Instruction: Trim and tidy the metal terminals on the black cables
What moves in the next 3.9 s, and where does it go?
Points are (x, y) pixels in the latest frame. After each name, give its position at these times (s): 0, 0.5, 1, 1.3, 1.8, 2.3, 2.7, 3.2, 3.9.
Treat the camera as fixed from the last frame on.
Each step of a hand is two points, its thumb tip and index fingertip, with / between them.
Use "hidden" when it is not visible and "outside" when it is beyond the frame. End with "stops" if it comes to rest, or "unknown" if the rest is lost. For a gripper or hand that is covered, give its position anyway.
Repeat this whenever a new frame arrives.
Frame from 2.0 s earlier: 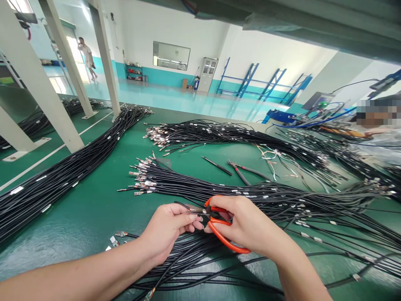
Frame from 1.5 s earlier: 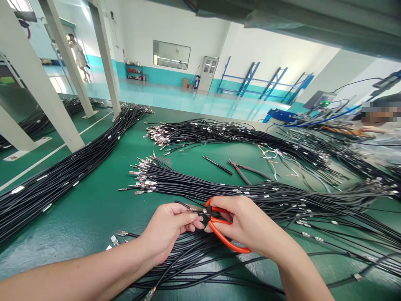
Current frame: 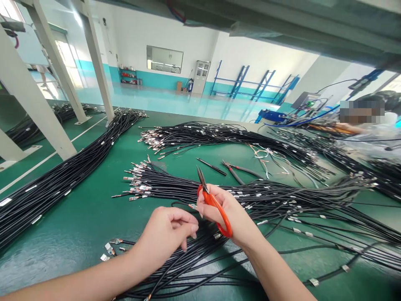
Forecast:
orange-handled scissors: (209, 199) (212, 198) (210, 197) (220, 192) (191, 201) (184, 199) (197, 192) (230, 186) (226, 188)
black cable with metal terminal: (187, 207) (193, 210) (193, 210) (177, 192) hidden hidden hidden hidden hidden
black cable with metal terminal: hidden hidden hidden hidden hidden hidden (140, 181) (198, 191) (197, 195)
left hand: (197, 220)/(200, 224) (195, 209)/(201, 210) (193, 211)/(198, 213) (184, 196)/(181, 195) (157, 295)/(168, 256) (162, 258)/(171, 255) (149, 178)/(154, 180) (204, 195)/(204, 209) (204, 198)/(204, 192)
right hand: (197, 208)/(203, 203) (200, 210)/(206, 202) (200, 209)/(205, 202) (205, 192)/(212, 190) (194, 203)/(191, 201) (192, 200)/(184, 198) (192, 197)/(193, 194) (212, 182)/(217, 180) (211, 183)/(219, 186)

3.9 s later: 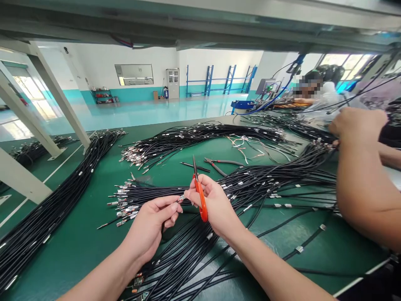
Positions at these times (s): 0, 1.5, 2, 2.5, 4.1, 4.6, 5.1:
orange-handled scissors: (199, 189) (153, 224) (30, 276) hidden (90, 133) (159, 150) (255, 243)
black cable with metal terminal: (175, 203) hidden outside hidden (84, 151) hidden hidden
right hand: (185, 188)/(193, 188) (158, 237)/(158, 227) (37, 280)/(26, 286) unknown

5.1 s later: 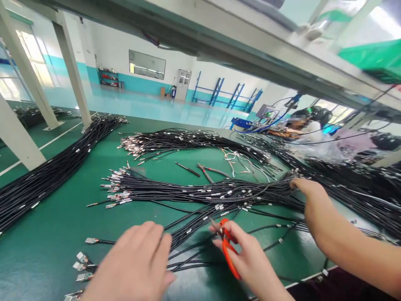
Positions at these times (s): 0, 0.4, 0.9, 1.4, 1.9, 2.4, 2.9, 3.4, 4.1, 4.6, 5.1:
orange-handled scissors: (225, 238) (201, 212) (183, 182) (191, 185) (193, 181) (187, 180) (182, 185) stops
black cable with metal terminal: hidden hidden (171, 185) (162, 180) (152, 182) (166, 191) (167, 196) stops
left hand: (165, 267)/(169, 240) (155, 245)/(165, 239) unknown
right hand: (215, 238)/(219, 238) (199, 217)/(197, 214) (172, 188)/(173, 189) (178, 192)/(184, 190) (177, 185)/(180, 184) (173, 181)/(178, 182) (170, 184)/(177, 185) stops

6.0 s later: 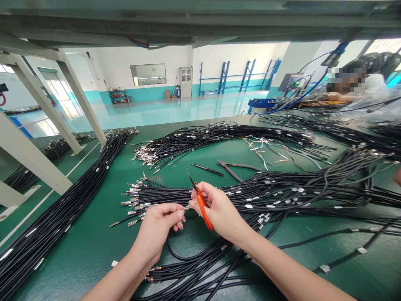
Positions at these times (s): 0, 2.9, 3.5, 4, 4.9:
orange-handled scissors: (200, 199) (203, 181) (190, 195) (213, 187) (207, 194)
black cable with metal terminal: hidden hidden hidden (183, 197) (191, 205)
right hand: (191, 201)/(195, 201) (203, 183)/(199, 180) (195, 194)/(191, 196) (194, 187)/(202, 190) (193, 198)/(200, 195)

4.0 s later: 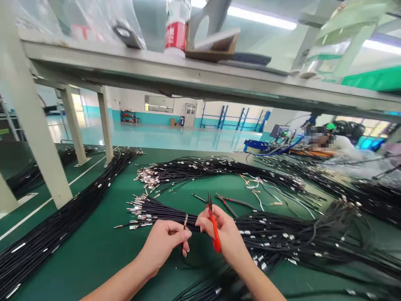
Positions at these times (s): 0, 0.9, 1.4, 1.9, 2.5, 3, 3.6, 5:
orange-handled scissors: (213, 221) (208, 227) (206, 225) (204, 225) (204, 224) (205, 224) (205, 225) (180, 232)
black cable with metal terminal: (185, 227) (191, 236) (190, 236) (191, 240) (189, 237) (189, 237) (189, 239) hidden
left hand: (193, 227)/(191, 244) (193, 238)/(195, 239) (193, 239)/(194, 241) (194, 245)/(195, 246) (191, 239)/(194, 234) (189, 240)/(191, 242) (189, 240)/(190, 242) unknown
right hand: (195, 218)/(202, 221) (194, 228)/(201, 226) (193, 231)/(200, 228) (191, 229)/(199, 227) (191, 228)/(198, 227) (191, 229)/(199, 227) (192, 230)/(199, 228) (191, 233)/(181, 232)

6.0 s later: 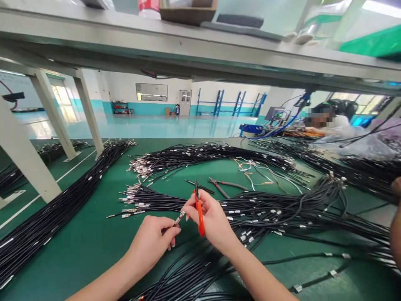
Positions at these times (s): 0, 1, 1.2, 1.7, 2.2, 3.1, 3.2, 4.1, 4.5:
orange-handled scissors: (199, 207) (196, 209) (196, 209) (196, 209) (194, 210) (195, 209) (196, 207) (207, 227) (206, 231)
left hand: (181, 227)/(181, 242) (180, 220)/(181, 218) (179, 221)/(181, 215) (180, 222)/(180, 220) (176, 217)/(180, 225) (174, 212)/(177, 221) (177, 218)/(179, 227) (178, 229)/(178, 238) (178, 234)/(179, 243)
right hand: (183, 204)/(192, 203) (180, 208)/(190, 209) (180, 209)/(190, 209) (181, 207)/(190, 207) (181, 210)/(189, 211) (180, 206)/(189, 207) (180, 206)/(189, 207) (208, 235)/(212, 229) (209, 236)/(213, 235)

